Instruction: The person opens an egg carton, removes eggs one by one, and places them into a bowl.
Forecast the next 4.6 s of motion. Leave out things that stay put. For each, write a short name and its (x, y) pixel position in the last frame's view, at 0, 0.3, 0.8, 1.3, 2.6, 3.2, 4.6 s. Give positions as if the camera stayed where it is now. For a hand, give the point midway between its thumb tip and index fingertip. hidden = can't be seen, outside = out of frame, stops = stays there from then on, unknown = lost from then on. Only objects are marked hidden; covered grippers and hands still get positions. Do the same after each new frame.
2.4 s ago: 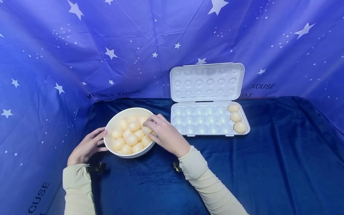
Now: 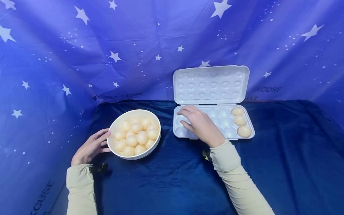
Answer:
beige egg: (237, 112) (237, 112) (237, 112) hidden (236, 112) (236, 112) (233, 104)
right hand: (183, 118) (192, 113) (207, 108) (221, 106) (237, 110) (240, 110) (237, 102)

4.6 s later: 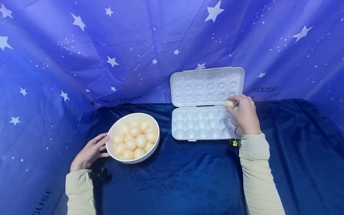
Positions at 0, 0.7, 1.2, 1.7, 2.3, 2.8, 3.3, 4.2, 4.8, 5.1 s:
beige egg: (230, 105) (196, 104) (178, 110) (162, 119) (146, 133) (142, 141) (142, 145) (146, 147) stops
right hand: (233, 103) (198, 101) (180, 110) (163, 120) (147, 135) (145, 142) (144, 145) (155, 137) (187, 126) (206, 122)

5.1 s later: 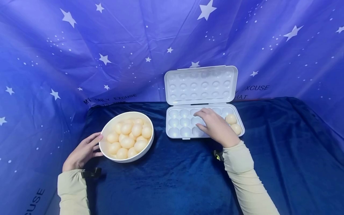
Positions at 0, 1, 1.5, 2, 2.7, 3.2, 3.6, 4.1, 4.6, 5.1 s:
beige egg: (231, 119) (229, 119) (228, 118) (229, 119) (218, 109) (191, 112) (177, 117) (157, 123) (142, 129) (132, 139)
right hand: (200, 120) (226, 118) (232, 119) (234, 117) (221, 108) (193, 113) (178, 118) (158, 124) (143, 131) (133, 139)

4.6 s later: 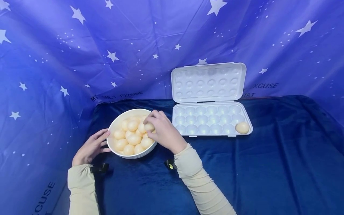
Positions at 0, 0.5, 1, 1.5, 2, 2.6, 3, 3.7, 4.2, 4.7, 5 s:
beige egg: (149, 127) (139, 137) stops
right hand: (150, 129) (140, 136) (144, 136) (154, 128) (183, 122) (219, 118) (231, 121) (247, 127) stops

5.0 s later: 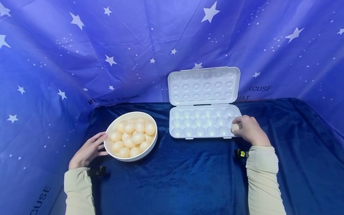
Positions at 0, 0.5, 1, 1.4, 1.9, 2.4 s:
beige egg: (236, 128) (233, 124) (216, 118) (193, 115) (168, 117) (150, 127)
right hand: (239, 128) (237, 124) (219, 117) (194, 116) (169, 119) (153, 128)

